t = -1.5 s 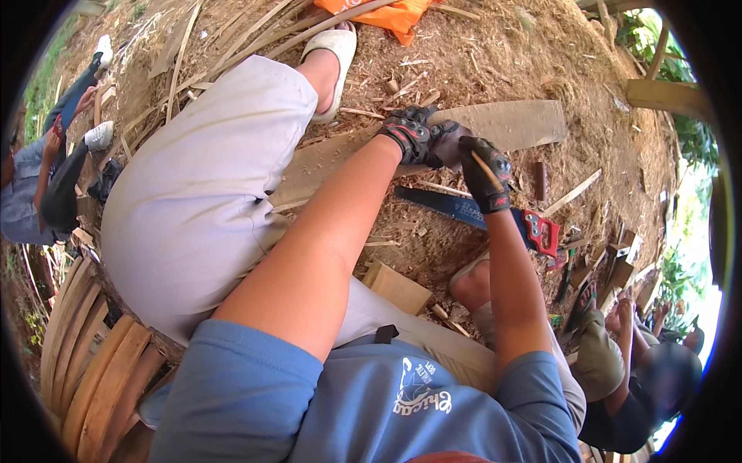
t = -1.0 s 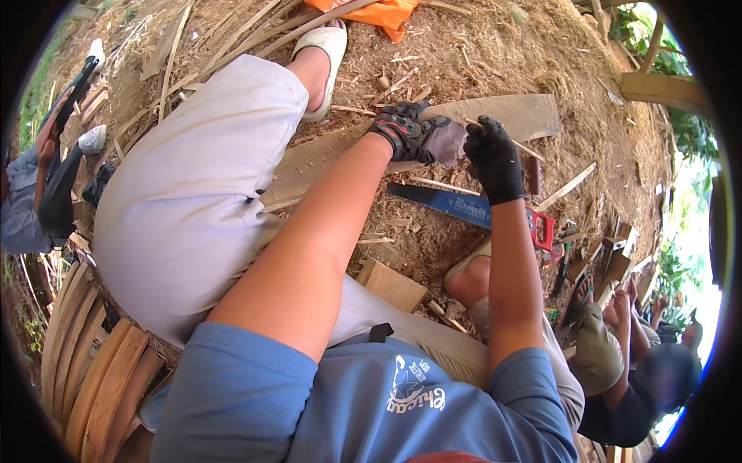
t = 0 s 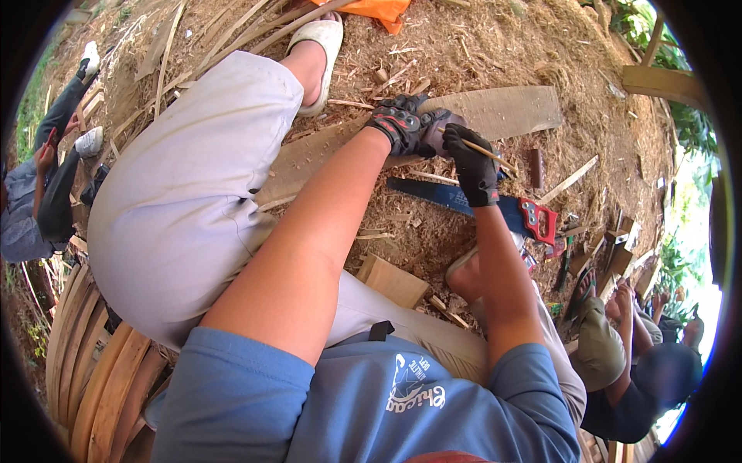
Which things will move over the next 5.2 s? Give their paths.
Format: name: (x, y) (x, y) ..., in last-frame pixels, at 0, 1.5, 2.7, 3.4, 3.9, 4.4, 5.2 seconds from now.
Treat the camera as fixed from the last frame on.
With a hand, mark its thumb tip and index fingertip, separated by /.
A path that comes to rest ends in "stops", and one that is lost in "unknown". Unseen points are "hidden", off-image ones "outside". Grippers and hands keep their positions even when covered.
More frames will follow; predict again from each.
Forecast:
thin wooden stick: (489, 155) (497, 149) (495, 147) (478, 134) (493, 124) (478, 109) (492, 107)
right hand: (450, 136)/(446, 131) (454, 139)/(447, 134) (467, 151)/(457, 140) (457, 127)/(452, 135) (461, 124)/(457, 129) (462, 109)/(458, 119) (460, 114)/(457, 118)

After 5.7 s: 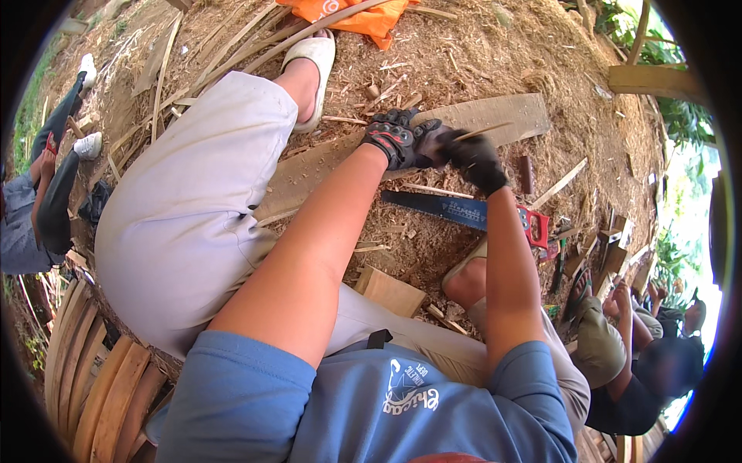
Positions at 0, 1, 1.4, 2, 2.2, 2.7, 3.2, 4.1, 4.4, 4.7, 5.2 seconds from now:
thin wooden stick: (478, 133) (509, 140) (485, 136) (465, 191) (468, 183) (477, 176) (466, 199) (466, 168) (450, 169) (465, 162) (459, 167)
right hand: (450, 143)/(445, 138) (472, 133)/(468, 128) (449, 142)/(448, 140) (452, 161)/(450, 150) (446, 156)/(445, 148) (448, 158)/(445, 149) (450, 172)/(445, 152) (452, 163)/(448, 162) (441, 165)/(441, 165) (456, 161)/(457, 162) (452, 163)/(454, 164)

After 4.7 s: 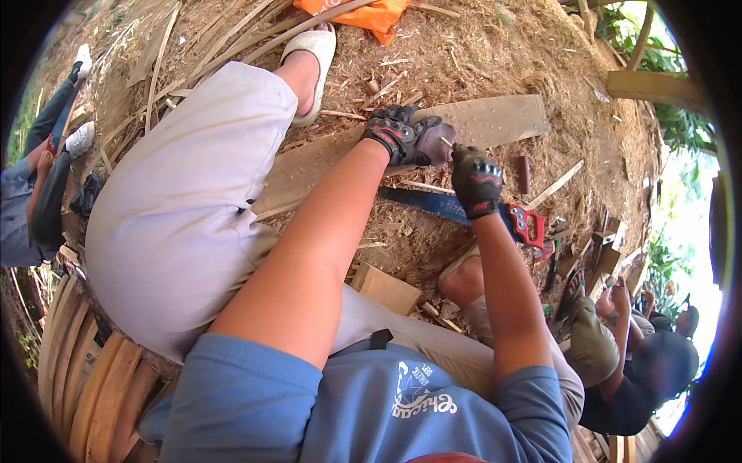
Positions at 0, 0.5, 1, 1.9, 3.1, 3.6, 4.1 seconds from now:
right hand: (455, 159)/(456, 160) (451, 161)/(452, 162) (450, 148)/(452, 149) (455, 157)/(458, 159) (481, 145)/(467, 130) (450, 131)/(452, 133) (466, 132)/(464, 131)

